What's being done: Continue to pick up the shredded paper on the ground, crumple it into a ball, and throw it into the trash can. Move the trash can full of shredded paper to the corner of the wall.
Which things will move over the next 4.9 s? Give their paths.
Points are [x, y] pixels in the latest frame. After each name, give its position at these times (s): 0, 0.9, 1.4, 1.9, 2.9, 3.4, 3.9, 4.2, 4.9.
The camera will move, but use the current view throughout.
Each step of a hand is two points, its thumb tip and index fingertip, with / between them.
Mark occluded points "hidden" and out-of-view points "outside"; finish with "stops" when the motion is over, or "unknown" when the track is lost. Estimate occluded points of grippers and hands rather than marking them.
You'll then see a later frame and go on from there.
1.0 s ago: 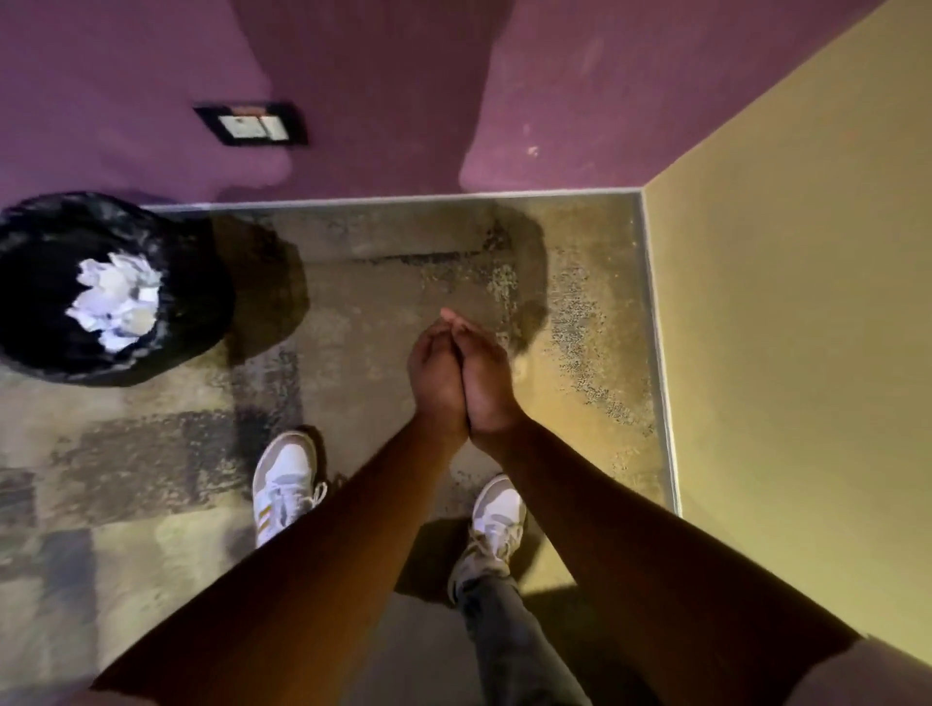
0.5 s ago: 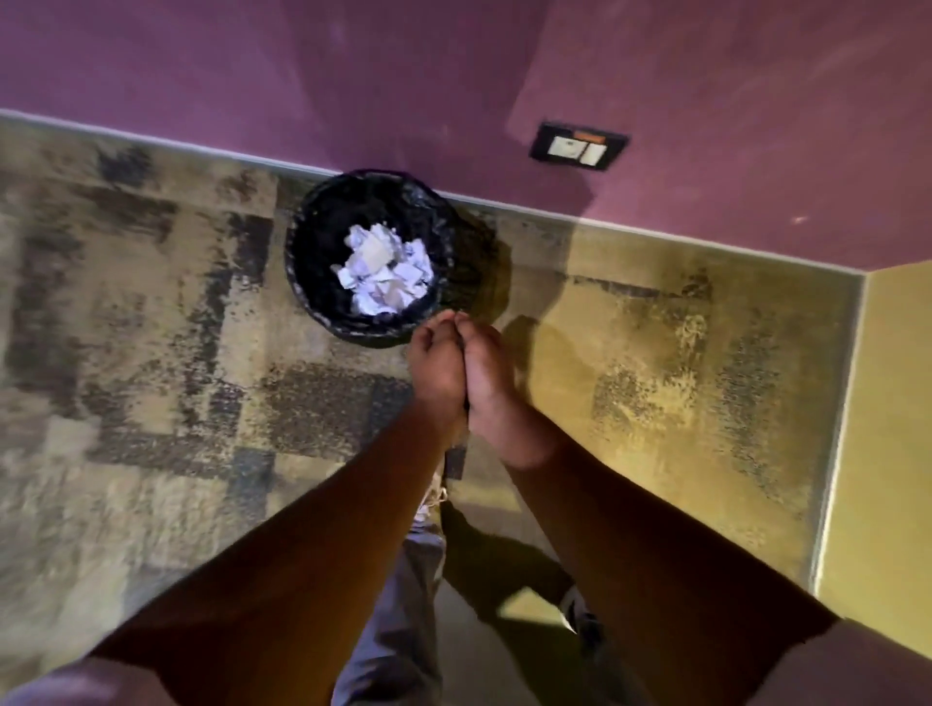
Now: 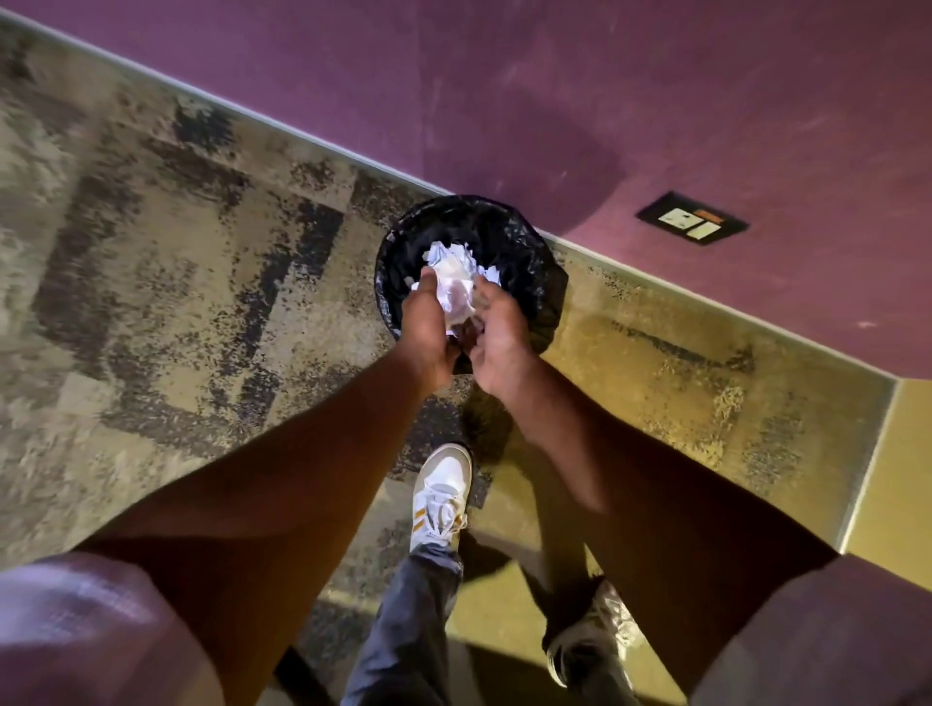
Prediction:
black-lined trash can with shredded paper: [466, 277] [459, 282] [461, 288] [445, 309] [546, 502] [545, 516] [550, 518] [534, 513] [545, 514]
left hand: [431, 271]/[461, 283] [411, 278]/[391, 271] [406, 285]/[388, 280] [399, 257]/[402, 230] [496, 477]/[486, 466] [512, 514]/[498, 488] [576, 517]/[591, 474] [561, 480]/[549, 439] [534, 481]/[495, 469]
right hand: [470, 283]/[455, 290] [514, 291]/[542, 282] [510, 312]/[534, 300] [512, 330]/[524, 304] [572, 594]/[587, 590] [563, 607]/[577, 596] [558, 595]/[558, 604] [540, 587]/[533, 586] [597, 565]/[635, 575]

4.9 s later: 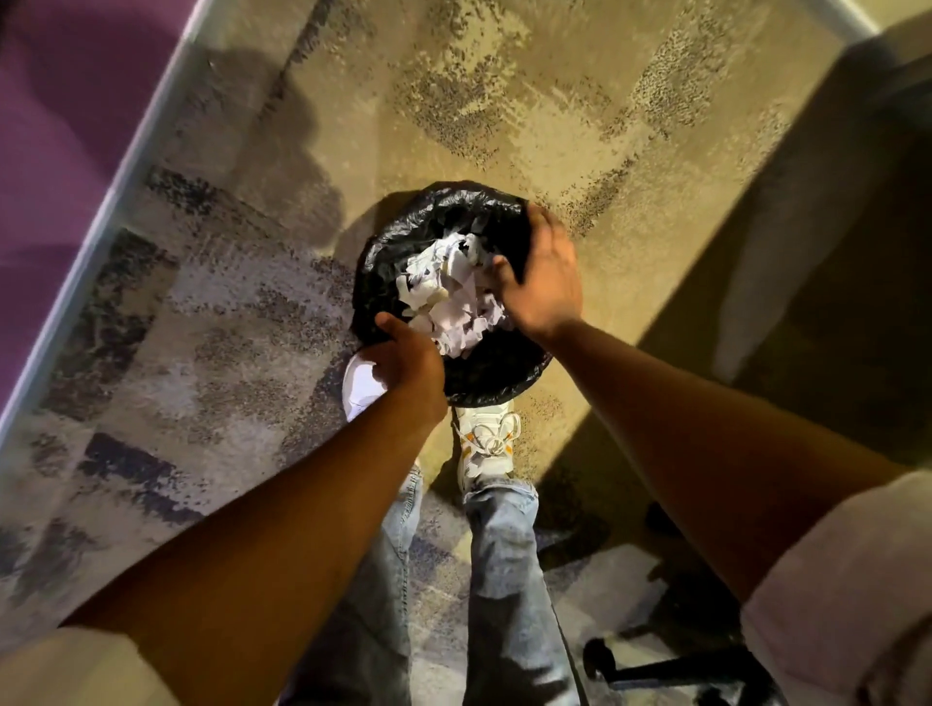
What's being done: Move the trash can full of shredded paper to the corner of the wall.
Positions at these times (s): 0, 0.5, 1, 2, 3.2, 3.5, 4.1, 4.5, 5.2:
black-lined trash can with shredded paper: [456, 293] [459, 295] [453, 295] outside outside outside outside outside outside
left hand: [377, 318]/[373, 351] [327, 324]/[302, 341] [334, 296]/[354, 308] outside outside outside outside outside outside
right hand: [501, 259]/[535, 205] [538, 208]/[519, 234] [574, 233]/[516, 265] outside outside outside outside outside outside

